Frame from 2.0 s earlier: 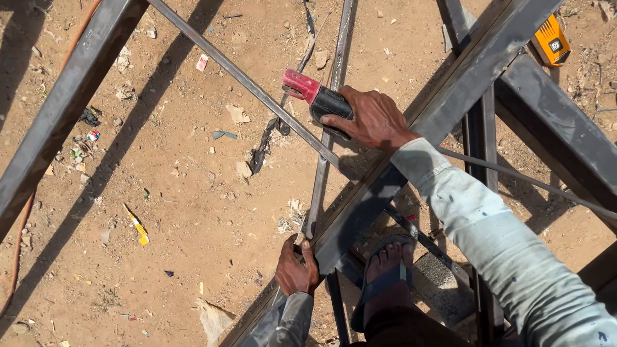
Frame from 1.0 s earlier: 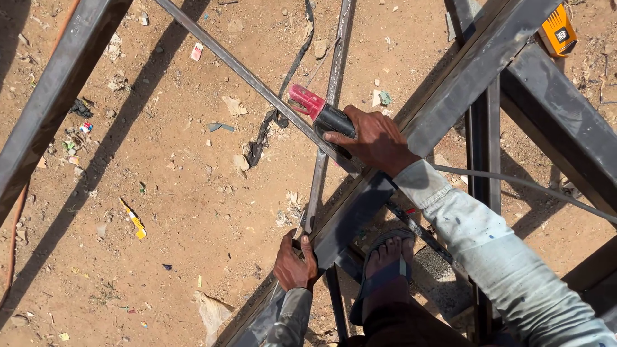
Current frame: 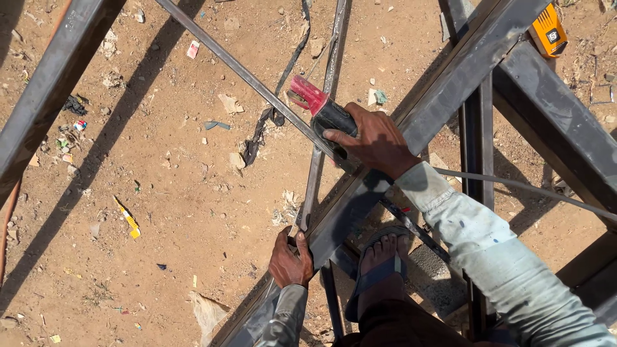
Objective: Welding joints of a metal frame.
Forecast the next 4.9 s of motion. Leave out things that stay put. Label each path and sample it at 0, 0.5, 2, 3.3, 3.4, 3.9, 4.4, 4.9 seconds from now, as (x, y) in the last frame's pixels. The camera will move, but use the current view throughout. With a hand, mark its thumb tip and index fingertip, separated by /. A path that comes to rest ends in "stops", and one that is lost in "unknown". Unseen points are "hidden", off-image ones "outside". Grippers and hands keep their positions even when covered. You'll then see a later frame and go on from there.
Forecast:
red and black electrode holder: (328, 112) (328, 132) (413, 120) (352, 148) (392, 124) (327, 161) (327, 174) (337, 182)
right hand: (327, 136)/(346, 123) (328, 154)/(343, 147) (423, 127)/(402, 149) (351, 172)/(356, 159) (379, 148)/(367, 152) (332, 185)/(347, 157) (331, 197)/(340, 159) (342, 204)/(352, 181)

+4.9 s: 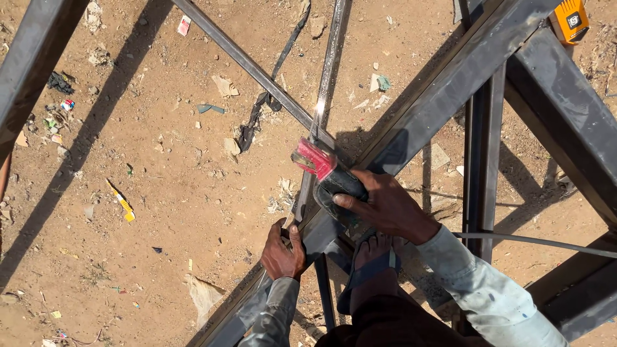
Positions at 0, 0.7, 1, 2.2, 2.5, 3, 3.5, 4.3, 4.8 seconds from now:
red and black electrode holder: (333, 177) (321, 171) (324, 176) (402, 120) (413, 111) (377, 135) (329, 198) (383, 103) (357, 145)
left hand: (295, 225)/(283, 220) (295, 224)/(283, 220) (295, 224)/(283, 220) (294, 225)/(282, 221) (295, 224)/(282, 220) (288, 226)/(282, 221) (282, 227)/(283, 221) (279, 229)/(278, 220) (275, 231)/(273, 221)
right hand: (337, 201)/(349, 176) (331, 197)/(342, 158) (330, 201)/(342, 168) (410, 130)/(388, 149) (430, 119)/(399, 138) (373, 174)/(370, 165) (347, 211)/(354, 179) (384, 157)/(378, 136) (402, 146)/(385, 118)

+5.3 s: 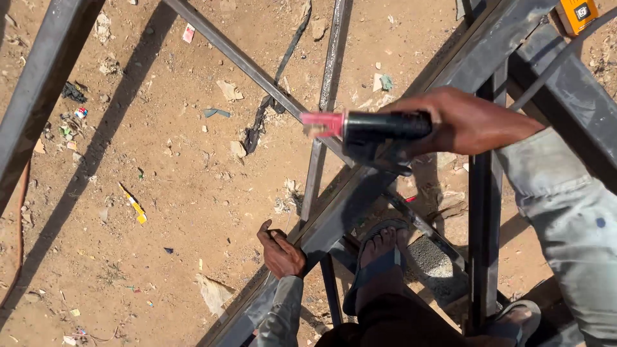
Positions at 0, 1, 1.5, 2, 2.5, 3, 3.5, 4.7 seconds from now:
red and black electrode holder: (355, 126) (292, 24) (422, 40) (339, 157) (336, 140) (333, 164) (336, 140) (337, 166)
left hand: (270, 241)/(264, 231) (257, 244)/(258, 233) (275, 234)/(267, 227) (272, 230)/(265, 223) stops
right hand: (398, 148)/(379, 134) (326, 72)/(328, 56) (414, 110)/(420, 72) (374, 180)/(373, 147) (360, 161)/(372, 136) (358, 183)/(368, 153) (359, 165)/(373, 137) (362, 190)/(372, 165)

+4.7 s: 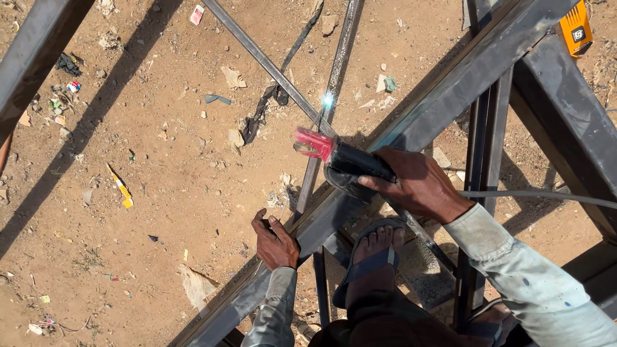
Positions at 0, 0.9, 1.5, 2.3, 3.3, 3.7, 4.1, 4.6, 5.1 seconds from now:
red and black electrode holder: (341, 157) (337, 155) (403, 109) (336, 146) (336, 136) (335, 150) (336, 140) (334, 151) (333, 154)
right hand: (364, 183)/(376, 159) (356, 179)/(370, 153) (405, 138)/(406, 134) (356, 169)/(369, 146) (354, 162)/(367, 136) (357, 176)/(372, 146) (354, 164)/(367, 140) (354, 176)/(370, 153) (352, 178)/(368, 156)

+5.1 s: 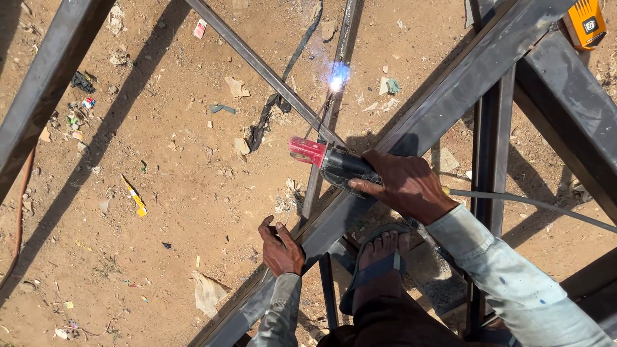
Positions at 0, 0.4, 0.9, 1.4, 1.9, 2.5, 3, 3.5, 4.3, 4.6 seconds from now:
red and black electrode holder: (333, 162) (334, 161) (452, 158) (463, 168) (471, 131) (478, 124) (482, 123) (480, 122) stops
thin welding rod: hidden hidden hidden (382, 153) (412, 151) (420, 141) (417, 141) stops
left hand: (277, 224)/(269, 218) (277, 222)/(269, 217) (273, 228)/(267, 231) (393, 161)/(398, 156) (432, 158)/(428, 141) (442, 153)/(433, 134) (439, 151)/(430, 132) stops
right hand: (352, 186)/(369, 162) (353, 185)/(369, 163) (440, 188)/(451, 166) (463, 195)/(481, 162) (467, 158)/(484, 135) (476, 147)/(486, 131) (478, 146)/(496, 127) (479, 146)/(490, 128) stops

